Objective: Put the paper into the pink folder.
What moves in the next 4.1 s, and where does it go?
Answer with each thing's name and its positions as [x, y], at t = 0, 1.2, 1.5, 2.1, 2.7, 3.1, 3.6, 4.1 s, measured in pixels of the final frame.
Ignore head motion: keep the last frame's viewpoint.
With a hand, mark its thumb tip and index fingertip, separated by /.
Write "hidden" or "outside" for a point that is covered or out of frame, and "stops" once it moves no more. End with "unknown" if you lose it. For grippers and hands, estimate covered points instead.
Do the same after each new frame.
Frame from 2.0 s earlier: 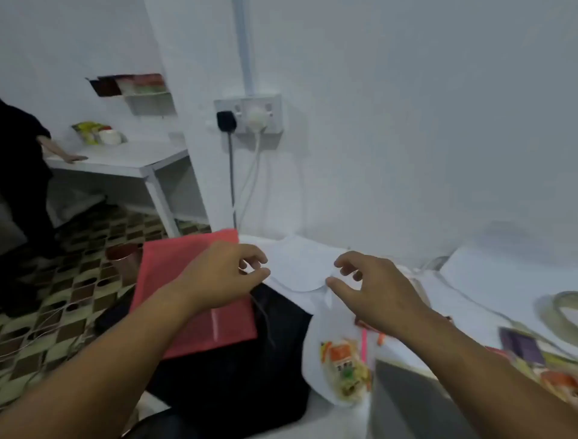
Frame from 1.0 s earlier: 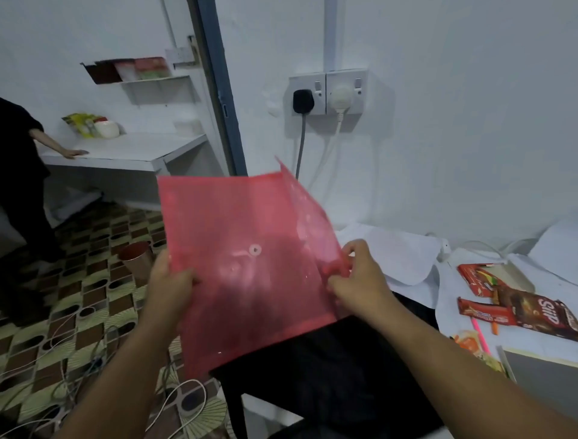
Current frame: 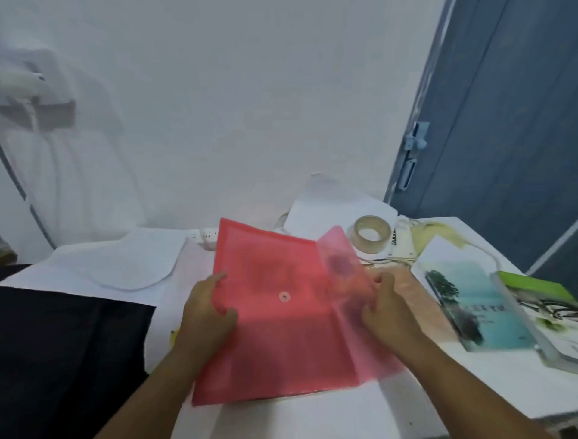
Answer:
pink plastic folder: [287, 315] [306, 358] [306, 358] [306, 358] [306, 358] [306, 358] [293, 334] [291, 329]
white paper sheet: [126, 258] [126, 258] [134, 258] [172, 243] [272, 272] [354, 304] [387, 260] [406, 261]
left hand: [229, 312]/[227, 274] [46, 254]/[26, 251] [63, 252]/[43, 249] [119, 228]/[111, 231] [230, 248]/[232, 241] [298, 282]/[303, 261] [327, 316]/[320, 302] [349, 313]/[330, 301]
right hand: [369, 308]/[371, 285] [141, 255]/[151, 233] [177, 241]/[183, 223] [220, 263]/[221, 246] [334, 290]/[327, 283] [385, 288]/[379, 283] [413, 295]/[418, 274] [428, 301]/[436, 278]

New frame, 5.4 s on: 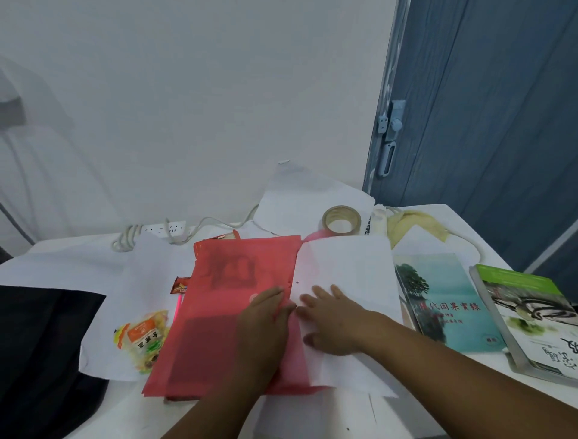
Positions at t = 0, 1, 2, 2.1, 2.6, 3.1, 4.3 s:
pink plastic folder: [239, 317] [254, 321] [249, 329] [249, 329] [249, 329] [242, 327] [242, 327]
white paper sheet: [343, 303] [264, 318] [234, 326] [236, 326] [226, 328] stops
white paper sheet: [59, 270] [59, 270] [59, 270] [59, 270] [59, 270] [59, 270] [29, 273]
left hand: [289, 312]/[289, 298] [195, 315]/[189, 291] [190, 321]/[182, 298] [192, 322]/[183, 300] [192, 320]/[187, 300] [146, 294]/[147, 293] outside
right hand: [303, 332]/[296, 303] [262, 330]/[261, 290] [261, 328]/[262, 288] [265, 331]/[267, 289] [301, 286]/[293, 277] [194, 272]/[186, 270] outside/[1, 292]

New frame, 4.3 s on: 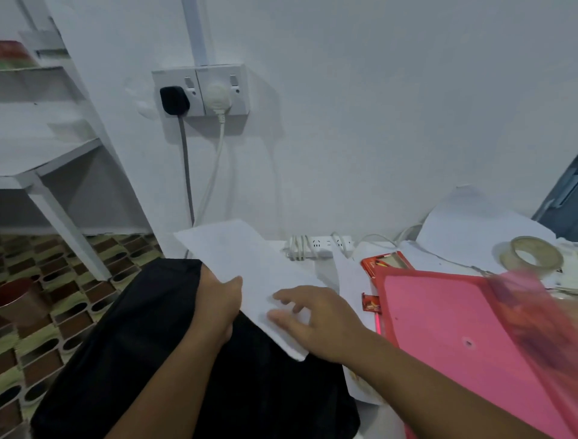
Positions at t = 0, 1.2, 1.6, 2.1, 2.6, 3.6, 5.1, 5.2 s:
pink plastic folder: [474, 353] [474, 353] [488, 365] [494, 364] [495, 365] [497, 365] [502, 360] [506, 361]
white paper sheet: [253, 276] outside outside outside outside outside [528, 337] [524, 337]
left hand: [241, 277]/[229, 255] [536, 384]/[503, 360] [574, 389]/[518, 369] [538, 363]/[547, 376] [547, 364]/[553, 372] [553, 365]/[562, 378] [567, 363]/[554, 364] outside/[558, 363]
right hand: [271, 310]/[271, 295] outside outside outside outside outside [534, 360]/[555, 369] [520, 353]/[546, 360]

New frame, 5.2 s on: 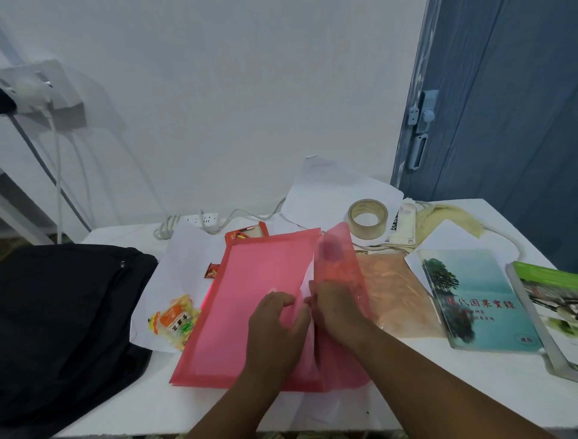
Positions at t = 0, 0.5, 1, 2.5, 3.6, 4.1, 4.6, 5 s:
pink plastic folder: [265, 308] [284, 312] [284, 312] [260, 309] [254, 314] [243, 312] [259, 309] [261, 305]
white printed paper sheet: [330, 195] [330, 195] [330, 195] [374, 255] [342, 288] [337, 285] [324, 309] [319, 304]
left hand: [304, 304]/[299, 306] [297, 254]/[294, 248] [303, 197]/[288, 187] [291, 290]/[292, 307] [284, 304]/[283, 317] [270, 303]/[257, 324] [294, 302]/[293, 314] [287, 301]/[278, 325]
right hand: [308, 303]/[316, 306] [360, 225]/[352, 221] [361, 189]/[373, 176] [402, 207]/[400, 219] [380, 300]/[381, 279] [390, 276]/[391, 261] [338, 285]/[336, 271] [332, 292]/[336, 271]

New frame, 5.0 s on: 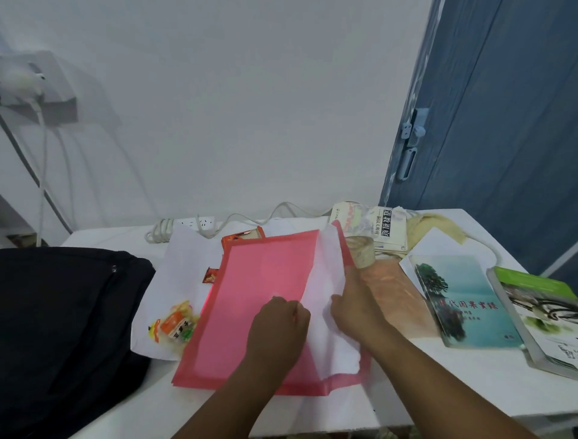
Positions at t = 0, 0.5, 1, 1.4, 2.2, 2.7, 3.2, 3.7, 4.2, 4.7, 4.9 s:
white printed paper sheet: [327, 308] [316, 302] [308, 299] [307, 307] hidden hidden hidden hidden hidden hidden hidden
white paper sheet: [436, 244] [436, 244] [436, 244] [436, 244] [436, 244] [436, 244] [414, 261] [417, 270] [383, 260] [291, 267] [270, 246]
teal book with tree cover: [465, 300] [465, 300] [465, 300] [465, 300] [465, 300] [467, 301] [486, 283] [490, 277] [476, 293] [471, 291] [471, 291]
left hand: [295, 305]/[289, 328] [294, 302]/[296, 323] [294, 304]/[295, 326] [293, 307]/[290, 329] [419, 281]/[411, 268] [410, 267]/[402, 260] [408, 252]/[412, 253] [379, 249]/[385, 249] [320, 222]/[321, 216] [213, 239]/[213, 230] [177, 263]/[181, 258]
right hand: [337, 296]/[340, 276] [304, 342]/[299, 307] [306, 352]/[293, 300] [307, 320]/[299, 295] [467, 301]/[491, 282] [463, 274]/[478, 277] [494, 256]/[508, 246] [511, 249]/[517, 246] [455, 264]/[459, 238] [320, 255]/[316, 239] [303, 235]/[304, 235]

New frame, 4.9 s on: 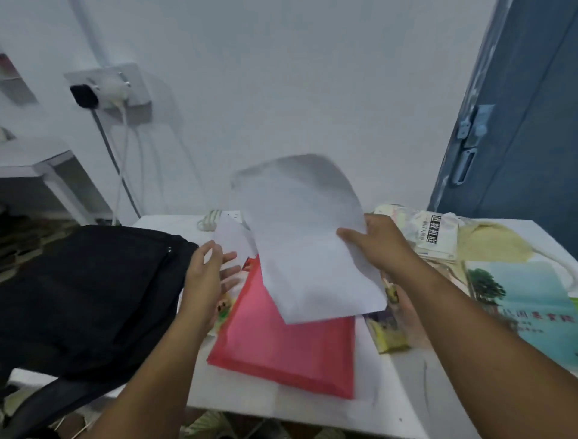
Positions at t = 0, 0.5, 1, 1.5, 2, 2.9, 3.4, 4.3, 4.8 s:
pink plastic folder: [289, 335] [289, 335] [298, 308] [293, 306] [288, 302] [290, 303] [297, 305] [305, 309] [303, 309]
white paper sheet: [305, 240] [322, 256] [432, 270] [420, 276] [388, 298] [381, 308] [367, 307] [309, 307] [305, 308]
left hand: [219, 245]/[223, 242] [258, 289]/[264, 286] [360, 339]/[329, 300] [325, 304]/[323, 305] [325, 303]/[325, 301] [335, 309]/[328, 308] [333, 304]/[335, 308] [266, 309]/[260, 290] [258, 319]/[257, 300]
right hand: [338, 230]/[339, 230] [348, 264]/[341, 261] [434, 306]/[463, 288] [439, 310]/[457, 282] [437, 312]/[417, 276] [401, 299]/[420, 258] [341, 336]/[327, 309] [312, 316]/[323, 277] [312, 311]/[305, 293]

